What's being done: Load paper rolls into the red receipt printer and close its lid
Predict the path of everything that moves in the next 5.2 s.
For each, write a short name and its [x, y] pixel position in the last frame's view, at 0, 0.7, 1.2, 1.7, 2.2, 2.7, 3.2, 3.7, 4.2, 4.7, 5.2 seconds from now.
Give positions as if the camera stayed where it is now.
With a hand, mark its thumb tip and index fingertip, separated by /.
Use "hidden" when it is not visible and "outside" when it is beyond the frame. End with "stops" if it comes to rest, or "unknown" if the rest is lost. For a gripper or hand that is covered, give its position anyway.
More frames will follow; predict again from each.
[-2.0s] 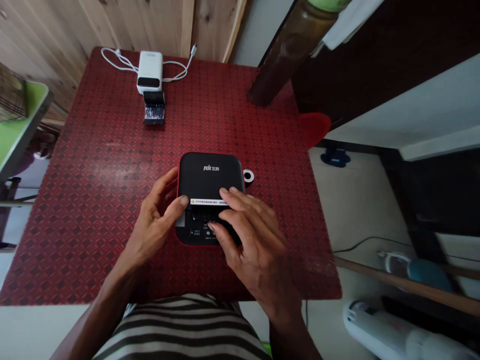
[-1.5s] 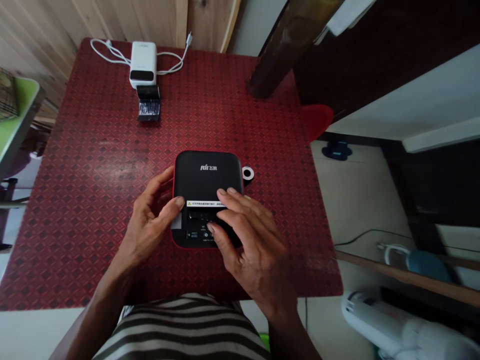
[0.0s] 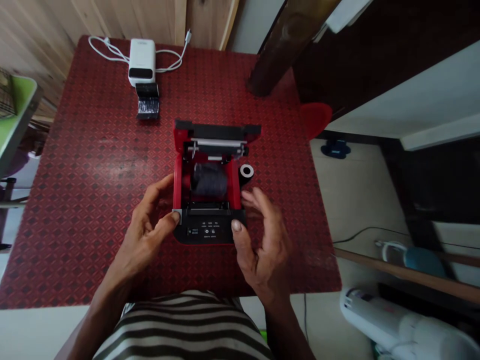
black paper roll with white end: [209, 181] [203, 185] [203, 185] [227, 208] [251, 229] [245, 220] [246, 218] [246, 218] [246, 218] hidden hidden
black paper roll with white end: [246, 174] [246, 174] [246, 174] [246, 174] [246, 174] [246, 174] [246, 174] [246, 174] [268, 162] [233, 178] [198, 181]
right hand: [236, 221]/[260, 186] [202, 189]/[194, 188] [205, 185]/[197, 188] unknown

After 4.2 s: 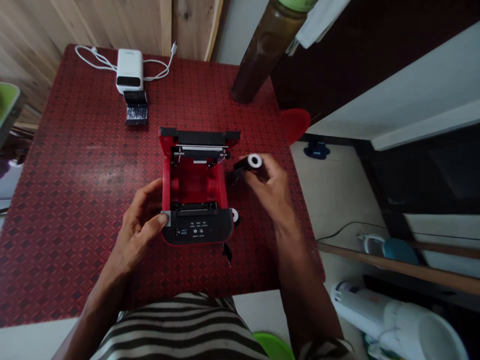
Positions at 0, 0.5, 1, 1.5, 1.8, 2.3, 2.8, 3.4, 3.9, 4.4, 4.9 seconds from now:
black paper roll with white end: [251, 163] [215, 178] [186, 183] [202, 213] [191, 188] [188, 184] [189, 185] [190, 186] [192, 186] stops
left hand: [167, 210]/[165, 180] [169, 211]/[166, 182] [169, 211]/[167, 181] [168, 211]/[166, 182] [168, 211]/[166, 182] [168, 211]/[166, 182] [169, 211]/[166, 182] [169, 210]/[166, 183] [167, 205]/[167, 183] [166, 201]/[167, 180] [165, 144]/[174, 130]
right hand: [239, 171]/[240, 162] [213, 189]/[208, 172] [195, 189]/[185, 192] [212, 216]/[197, 205] [202, 189]/[190, 190] [196, 188]/[191, 189] unknown

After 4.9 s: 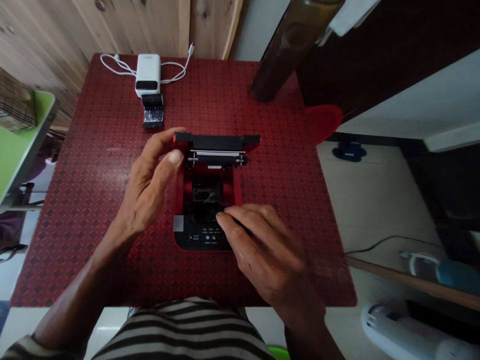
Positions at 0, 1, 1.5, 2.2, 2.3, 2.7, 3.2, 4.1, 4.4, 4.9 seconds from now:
black paper roll with white end: [207, 193] hidden hidden hidden [206, 197] [206, 197] [201, 188] [283, 164] [245, 171] [244, 171]
left hand: [179, 149]/[189, 134] [189, 203]/[184, 173] [180, 220]/[177, 187] [181, 215]/[181, 186] [181, 215]/[181, 186] [180, 216]/[179, 186] [176, 212]/[179, 190] stops
right hand: [230, 221]/[215, 219] [223, 224]/[211, 223] [224, 232]/[213, 224] [244, 224]/[251, 200] [243, 223]/[251, 198] [242, 209]/[228, 198] [206, 185]/[194, 186] [270, 169]/[281, 159] [236, 175]/[238, 168] [254, 204]/[251, 190]

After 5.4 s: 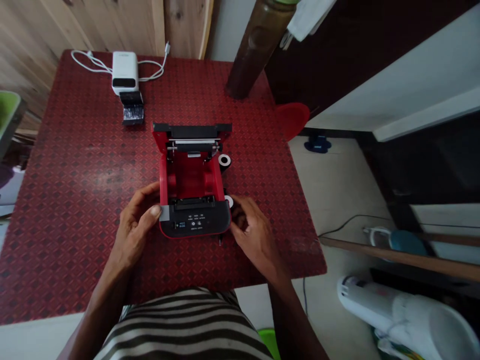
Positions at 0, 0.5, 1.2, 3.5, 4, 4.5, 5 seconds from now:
black paper roll with white end: [229, 204] [230, 202] [251, 208] [219, 227] [220, 231] [188, 189] [185, 182]
left hand: [161, 202]/[165, 185] [160, 202]/[164, 184] [160, 202]/[165, 184] [126, 227]/[146, 182] [171, 247]/[176, 251] [149, 201]/[138, 180] [167, 206]/[163, 181]
right hand: [228, 216]/[222, 198] [226, 208]/[222, 199] [256, 212]/[241, 202] [203, 252]/[216, 222] [206, 249]/[215, 224] [206, 196]/[190, 185] [192, 178]/[187, 185]

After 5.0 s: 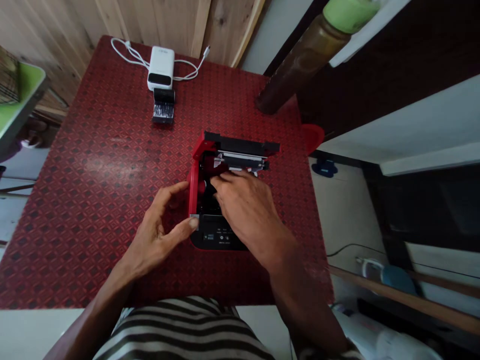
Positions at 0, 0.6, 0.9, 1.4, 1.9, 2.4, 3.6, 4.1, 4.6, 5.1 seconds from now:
red and black receipt printer: [223, 194] [224, 193] [223, 194] [226, 193] [224, 194] [226, 196] [234, 200] [233, 206] [233, 205] [228, 199]
black paper roll with white end: [212, 190] [215, 190] [215, 190] [220, 195] [219, 196] [220, 200] hidden hidden hidden [229, 199]
left hand: [199, 214]/[191, 185] [199, 216]/[191, 187] [199, 217]/[192, 188] [202, 211]/[195, 185] [199, 212]/[194, 185] [199, 215]/[195, 187] [214, 247]/[214, 202] [196, 221]/[188, 184] [191, 216]/[189, 186] [192, 215]/[186, 185]
right hand: [219, 187]/[211, 192] [225, 203]/[204, 210] [214, 199]/[209, 212] [235, 217]/[219, 223] [230, 218]/[215, 218] [228, 221]/[217, 224] [232, 230]/[219, 225] [233, 227]/[220, 224] [233, 232]/[221, 228] [237, 234]/[225, 227]

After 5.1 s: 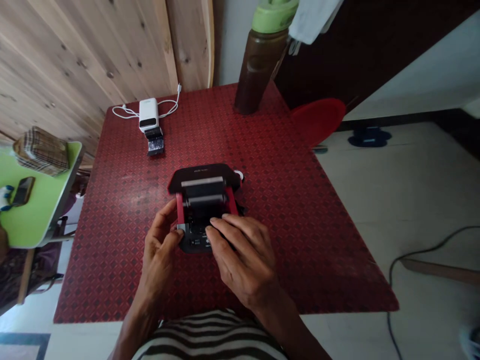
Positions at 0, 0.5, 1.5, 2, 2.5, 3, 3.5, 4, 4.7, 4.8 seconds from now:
black paper roll with white end: [204, 207] [202, 209] [220, 201] [247, 211] [245, 214] [245, 214] hidden hidden hidden hidden
black paper roll with white end: [239, 177] [239, 177] [239, 177] [239, 177] [239, 177] [247, 176] [202, 203] [203, 199] [199, 203] [197, 205]
left hand: [182, 227]/[177, 203] [179, 227]/[179, 202] [180, 228]/[179, 202] [180, 229]/[178, 202] [180, 229]/[178, 202] [181, 229]/[179, 203] [181, 230]/[179, 204] [182, 230]/[180, 205] [175, 228]/[177, 205] [164, 216]/[166, 192]
right hand: [216, 237]/[204, 232] [214, 201]/[203, 205] [224, 206]/[214, 201] [249, 217]/[241, 209] [271, 214]/[253, 201] [244, 182]/[239, 172] [212, 206]/[201, 209] [207, 197]/[198, 203] [206, 209]/[201, 219] [208, 208]/[203, 219]

